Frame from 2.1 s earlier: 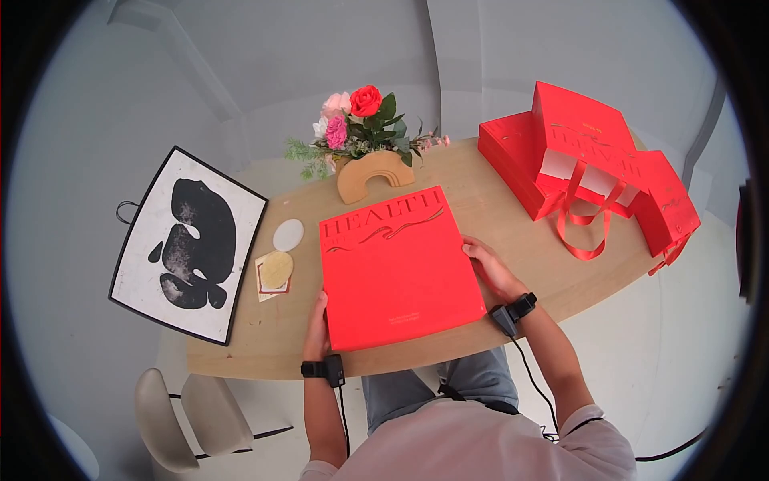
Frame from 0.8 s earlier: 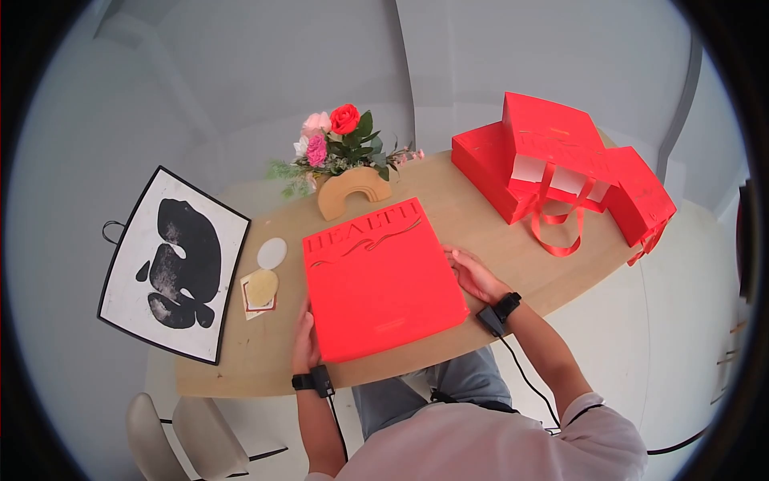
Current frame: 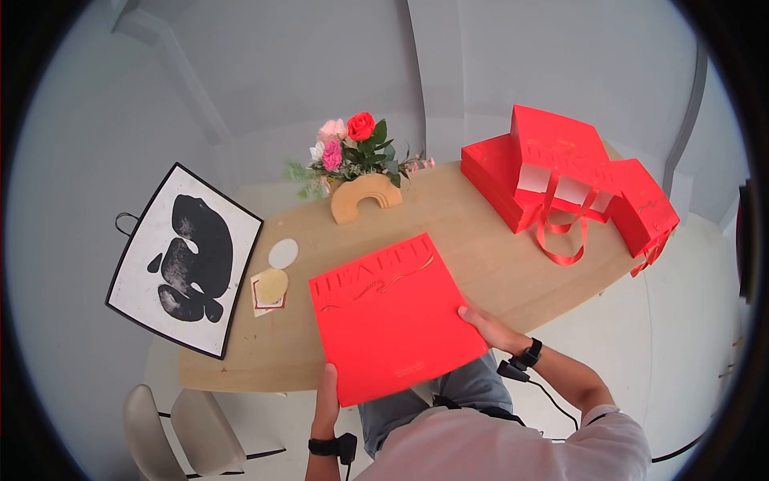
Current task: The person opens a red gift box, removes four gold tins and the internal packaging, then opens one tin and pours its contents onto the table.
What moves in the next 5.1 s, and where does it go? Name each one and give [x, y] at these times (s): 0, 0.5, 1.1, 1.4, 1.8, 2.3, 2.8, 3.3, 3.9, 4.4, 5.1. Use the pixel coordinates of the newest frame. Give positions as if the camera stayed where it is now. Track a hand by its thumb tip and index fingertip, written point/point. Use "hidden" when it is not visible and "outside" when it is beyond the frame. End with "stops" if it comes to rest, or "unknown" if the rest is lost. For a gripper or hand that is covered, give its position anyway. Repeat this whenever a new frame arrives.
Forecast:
red HEALTH gift box: [394, 319] [380, 339] [366, 344] [366, 344] [368, 343] [369, 342] [368, 343] [362, 348] [292, 423] [313, 440] [353, 424]
red gift bag with ribbon handles: [561, 159] [561, 159] [561, 159] [563, 156] [562, 157] [546, 186] [552, 186] [523, 202] [434, 305] [388, 318] [398, 300]
left hand: [327, 364]/[341, 355] [339, 421]/[355, 406] [336, 401]/[349, 387] [337, 401]/[349, 386] [335, 399]/[348, 383] [335, 398]/[345, 378] [336, 398]/[347, 378] [328, 401]/[333, 378] [253, 476]/[264, 451] outside/[262, 465] [277, 458]/[293, 435]
right hand: [461, 306]/[450, 290] [444, 357]/[444, 328] [577, 206]/[580, 179] [608, 207]/[608, 184] [576, 179]/[581, 167] [586, 180]/[600, 179] [548, 230]/[549, 192] [546, 222]/[533, 190] [479, 302]/[467, 282] [391, 341]/[410, 334] [397, 343]/[412, 337]

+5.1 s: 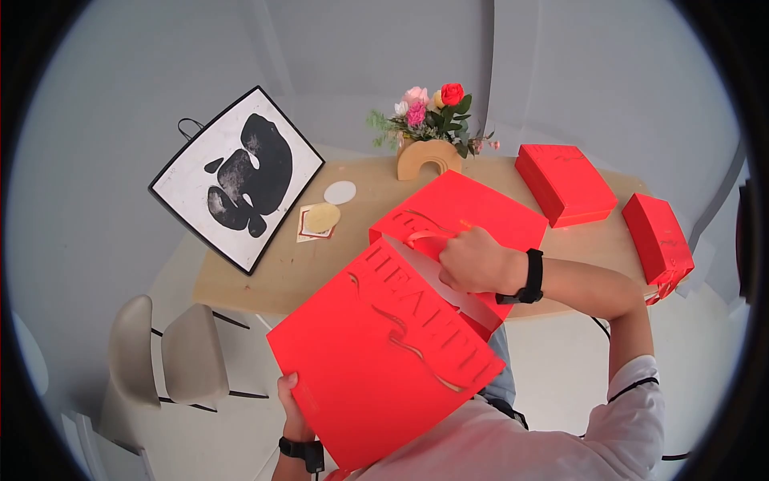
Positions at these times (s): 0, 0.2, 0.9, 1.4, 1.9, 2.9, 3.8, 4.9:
red HEALTH gift box: [379, 355] [377, 348] [380, 338] [408, 324] [402, 315] hidden hidden [426, 213]
red gift bag with ribbon handles: [458, 237] [460, 239] [458, 238] [457, 246] [448, 259] [447, 258] [444, 278] [450, 218]
left hand: [289, 374]/[311, 356] [294, 366]/[314, 349] [307, 359]/[321, 339] [342, 340]/[350, 325] [335, 336]/[353, 324] [370, 283]/[390, 272] [370, 389]/[383, 388] [371, 248]/[386, 229]
right hand: [451, 271]/[464, 270] [456, 279]/[470, 276] [472, 298]/[465, 282] [447, 321]/[452, 306] [508, 208]/[503, 221] [513, 219]/[501, 235] [513, 256]/[504, 262] [505, 277]/[487, 293]

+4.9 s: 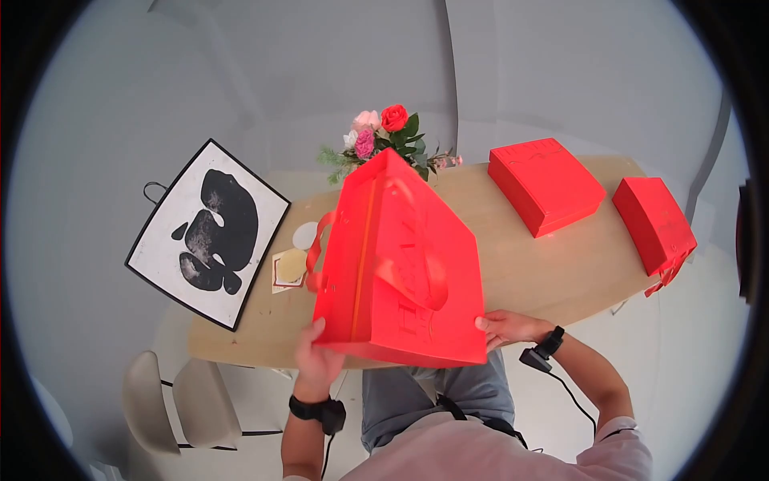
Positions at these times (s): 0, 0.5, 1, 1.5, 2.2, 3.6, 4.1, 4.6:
red HEALTH gift box: [379, 265] [419, 257] [417, 256] [392, 233] [397, 223] hidden hidden hidden
red gift bag with ribbon handles: [405, 267] [425, 266] [422, 263] [401, 252] [400, 251] [407, 240] [406, 239] [415, 253]
left hand: [316, 321]/[334, 294] [339, 282]/[359, 250] [443, 376]/[368, 333] [364, 319]/[353, 292] [341, 296]/[350, 284] [340, 284]/[352, 279] [334, 284]/[353, 279] [330, 299]/[351, 294]
right hand: [479, 312]/[465, 329] [452, 333]/[460, 342] [490, 202]/[468, 207] [485, 247]/[462, 247] [461, 258]/[450, 255] [466, 257]/[460, 250] [468, 254]/[458, 249] [475, 287]/[468, 279]

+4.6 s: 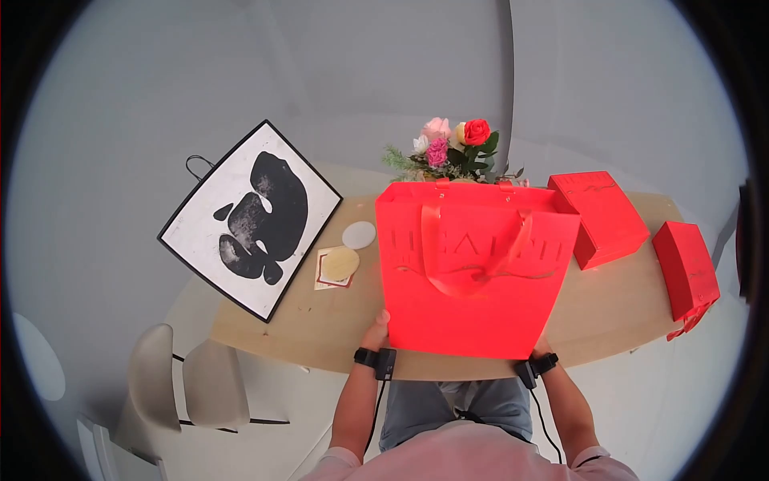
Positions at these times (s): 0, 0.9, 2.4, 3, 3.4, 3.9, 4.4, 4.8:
red HEALTH gift box: hidden [462, 287] [497, 280] [514, 224] [504, 212] [499, 225] [493, 238] [498, 266]
red gift bag with ribbon handles: [471, 271] [466, 310] [501, 289] [519, 266] [509, 257] [506, 256] [505, 263] [514, 283]
left hand: [379, 306]/[398, 302] [388, 358]/[381, 323] [435, 341]/[422, 308] [448, 319]/[432, 282] [446, 314]/[438, 290] [441, 316]/[436, 291] [440, 331]/[435, 301] [452, 355]/[449, 331]
right hand: [523, 312]/[517, 303] [531, 332]/[529, 321] [512, 402]/[582, 341] [572, 300]/[569, 259] [572, 275]/[557, 250] [572, 265]/[555, 244] [571, 294]/[559, 262] [577, 318]/[561, 285]

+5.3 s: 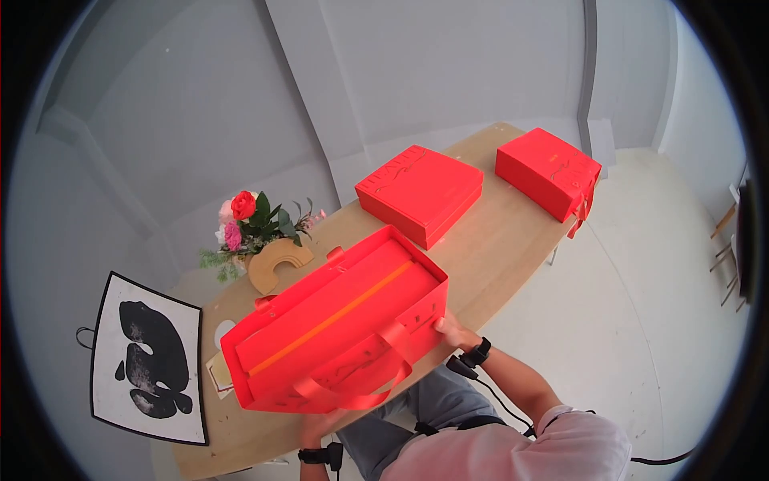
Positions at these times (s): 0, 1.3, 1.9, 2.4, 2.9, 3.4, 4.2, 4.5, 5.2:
red gift bag with ribbon handles: [341, 327] [522, 177] [566, 169] [569, 162] [580, 158] [575, 152] stops
red HEALTH gift box: [419, 194] [419, 194] [419, 194] [419, 194] [419, 194] [419, 194] [422, 220] [422, 248] [362, 323]
left hand: [351, 406]/[339, 392] [379, 312]/[371, 292] [351, 365]/[347, 345] [355, 381]/[353, 360] [361, 386]/[357, 364] [360, 380]/[357, 362] [364, 376]/[366, 361] [361, 378]/[361, 361] [277, 375]/[283, 354]
right hand: [439, 323]/[417, 288] [584, 209]/[568, 200] [582, 178]/[572, 177] [566, 148]/[553, 160] [565, 138]/[560, 148] [480, 158]/[496, 152] [460, 214]/[490, 205] [461, 258]/[482, 225] [410, 341]/[417, 283]

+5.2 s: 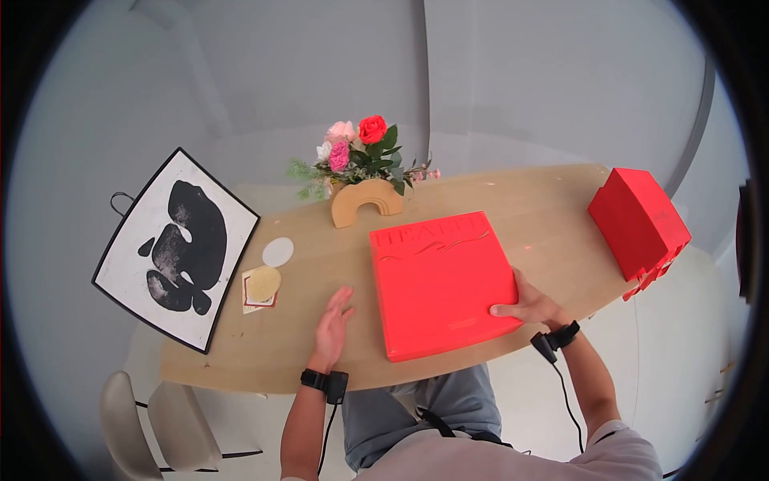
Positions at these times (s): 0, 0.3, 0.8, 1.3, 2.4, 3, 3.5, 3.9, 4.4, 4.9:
red HEALTH gift box: [443, 284] [394, 292] [378, 285] [376, 284] [372, 298] [374, 300] [375, 303] stops
left hand: [334, 306]/[345, 288] [320, 299]/[330, 287] [302, 298]/[310, 280] [309, 297]/[310, 275] [311, 307]/[301, 277] [302, 304]/[299, 275] [311, 307]/[301, 279] [311, 307]/[299, 274] [314, 315]/[308, 284] [317, 316]/[309, 284]
right hand: [492, 313]/[505, 266] [448, 322]/[450, 272] [445, 277]/[427, 243] [444, 279]/[429, 235] [443, 298]/[429, 236] [443, 306]/[431, 237] [445, 306]/[428, 236] [446, 302]/[430, 242] [441, 304]/[427, 246] [437, 300]/[425, 245]

